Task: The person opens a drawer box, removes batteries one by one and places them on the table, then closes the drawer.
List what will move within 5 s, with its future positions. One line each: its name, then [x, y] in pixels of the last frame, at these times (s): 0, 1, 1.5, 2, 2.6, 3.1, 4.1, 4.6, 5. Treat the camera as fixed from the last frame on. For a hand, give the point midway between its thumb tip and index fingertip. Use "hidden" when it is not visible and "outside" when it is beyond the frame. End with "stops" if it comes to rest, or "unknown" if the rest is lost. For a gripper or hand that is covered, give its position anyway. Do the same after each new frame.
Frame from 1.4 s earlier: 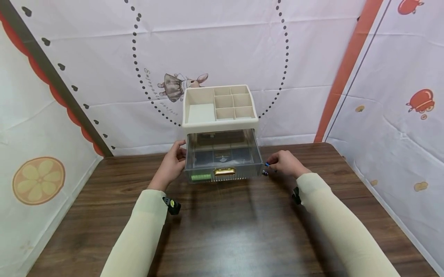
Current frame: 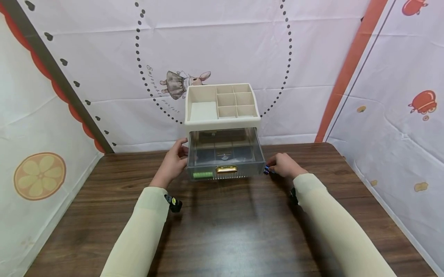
right hand: [266, 167] [267, 162] [262, 158] [261, 154] [259, 147] [250, 146] [216, 152] [204, 155] [198, 158]

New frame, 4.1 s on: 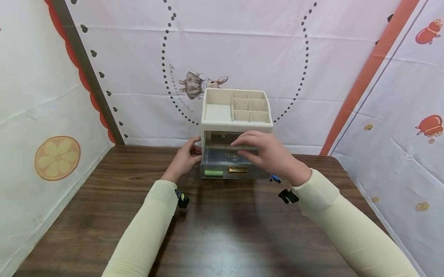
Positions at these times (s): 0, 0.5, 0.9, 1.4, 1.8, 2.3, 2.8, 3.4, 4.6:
light green battery: [214, 172] [214, 172] [214, 172] [214, 172] [214, 172] [212, 171] [219, 167] [227, 162] [252, 148]
right hand: [232, 151] [221, 153] [214, 155] [209, 157] [210, 162] [208, 167] [212, 163] [222, 160] [246, 148]

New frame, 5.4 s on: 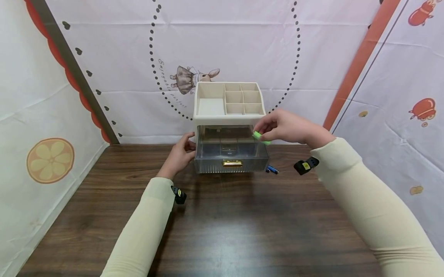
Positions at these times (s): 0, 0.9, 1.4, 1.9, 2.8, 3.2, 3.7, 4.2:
light green battery: [262, 138] [279, 141] [281, 146] [281, 151] [282, 159] [283, 161] [283, 167] [282, 168]
right hand: [256, 137] [273, 139] [275, 144] [276, 150] [278, 157] [279, 161] [279, 166] [279, 167]

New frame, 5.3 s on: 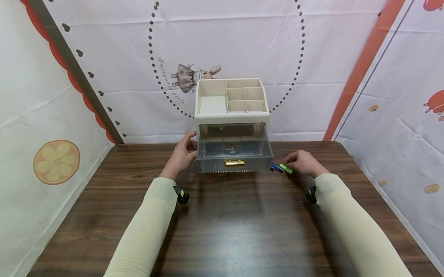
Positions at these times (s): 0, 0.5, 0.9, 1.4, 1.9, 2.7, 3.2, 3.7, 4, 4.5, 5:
clear drawer with gold handle: [234, 151] [234, 151] [234, 151] [234, 151] [234, 151] [233, 149] [233, 143] [232, 137] [233, 134] stops
right hand: [285, 164] [282, 159] [277, 157] [275, 160] [269, 162] [267, 157] [263, 146] [262, 134] [262, 132] [259, 126] [259, 127]

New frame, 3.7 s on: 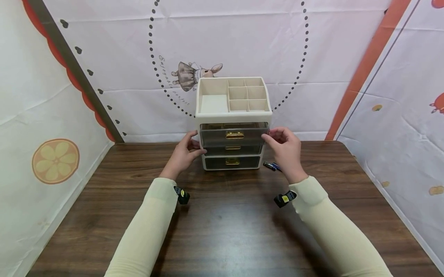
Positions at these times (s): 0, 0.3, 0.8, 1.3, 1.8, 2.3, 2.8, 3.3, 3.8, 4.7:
left hand: [200, 140] [200, 140] [200, 140] [200, 133] [200, 123] stops
right hand: [264, 134] [264, 131] [261, 126] [261, 127] [261, 127] [262, 127] [258, 135] [235, 144] [225, 148] [225, 153]

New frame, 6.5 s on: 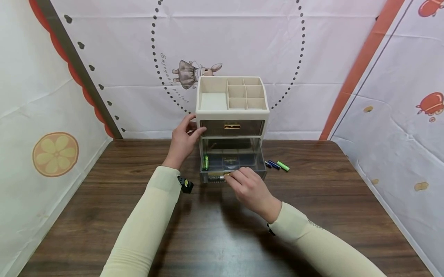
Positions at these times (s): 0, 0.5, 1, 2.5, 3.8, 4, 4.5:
yellow battery: [217, 174] [217, 174] [217, 174] [209, 169] [225, 150] [230, 148] [248, 146]
right hand: [223, 178] [223, 180] [220, 172] [209, 168] [222, 153] [228, 151] [244, 149]

